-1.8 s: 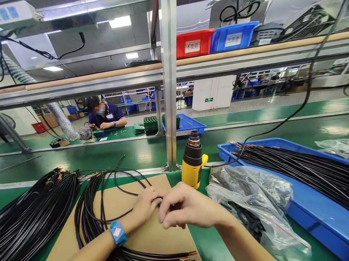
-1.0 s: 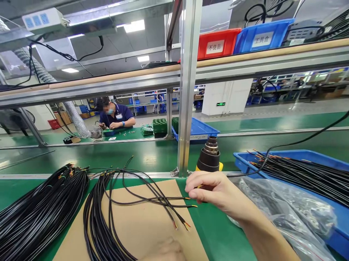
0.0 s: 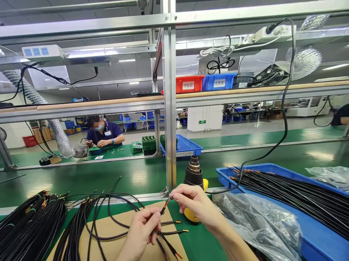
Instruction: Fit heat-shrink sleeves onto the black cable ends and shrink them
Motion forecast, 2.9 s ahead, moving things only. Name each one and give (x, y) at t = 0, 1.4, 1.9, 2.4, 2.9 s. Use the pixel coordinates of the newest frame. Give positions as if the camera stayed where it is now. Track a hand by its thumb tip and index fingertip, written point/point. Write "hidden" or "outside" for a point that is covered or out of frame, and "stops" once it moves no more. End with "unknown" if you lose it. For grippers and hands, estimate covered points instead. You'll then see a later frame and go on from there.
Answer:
black cable with stripped wire ends: (162, 211) (159, 212) (151, 214) stops
short black heat-shrink sleeve: (172, 197) (163, 208) (158, 209) stops
left hand: (162, 211)/(164, 213) (159, 212)/(160, 218) (156, 213)/(157, 220) (157, 210)/(155, 214) (156, 209)/(156, 217)
right hand: (172, 194)/(169, 200) (164, 207)/(165, 205) (161, 205)/(164, 206) (158, 206)/(156, 206) (156, 209)/(155, 208)

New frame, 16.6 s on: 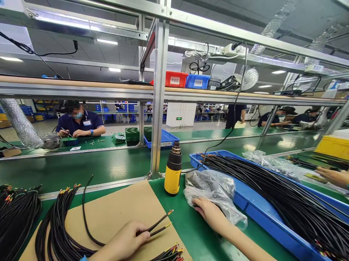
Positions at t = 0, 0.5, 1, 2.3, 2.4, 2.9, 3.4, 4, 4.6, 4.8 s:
black cable with stripped wire ends: (153, 227) (154, 214) (154, 180) (150, 180) (151, 181) (152, 181) (150, 186) (146, 184) stops
short black heat-shrink sleeve: hidden hidden (162, 172) (158, 176) (158, 176) (158, 178) (155, 181) (152, 181) stops
left hand: (150, 233)/(143, 244) (149, 219)/(153, 222) (155, 180)/(157, 179) (153, 175)/(155, 183) (153, 175)/(155, 184) (157, 177)/(157, 187) (155, 186)/(154, 174) (150, 183)/(150, 189) (150, 181)/(149, 193) (150, 181)/(150, 195)
right hand: (201, 206)/(196, 208) (184, 194)/(177, 192) (162, 168)/(161, 169) (159, 172)/(158, 172) (159, 172)/(158, 172) (157, 175)/(158, 176) (155, 176)/(159, 181) (154, 177)/(156, 180) (152, 181)/(151, 181) (153, 181)/(151, 182)

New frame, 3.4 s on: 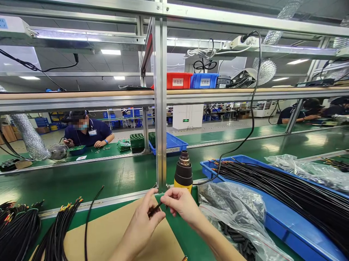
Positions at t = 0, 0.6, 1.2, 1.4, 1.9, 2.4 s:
left hand: (161, 211)/(159, 193) (154, 206)/(154, 214) (154, 204)/(153, 220) (154, 205)/(154, 223) (154, 205)/(152, 224) (156, 205)/(155, 219)
right hand: (160, 198)/(165, 202) (159, 199)/(162, 201) (155, 206)/(155, 204) (156, 207)/(155, 206) stops

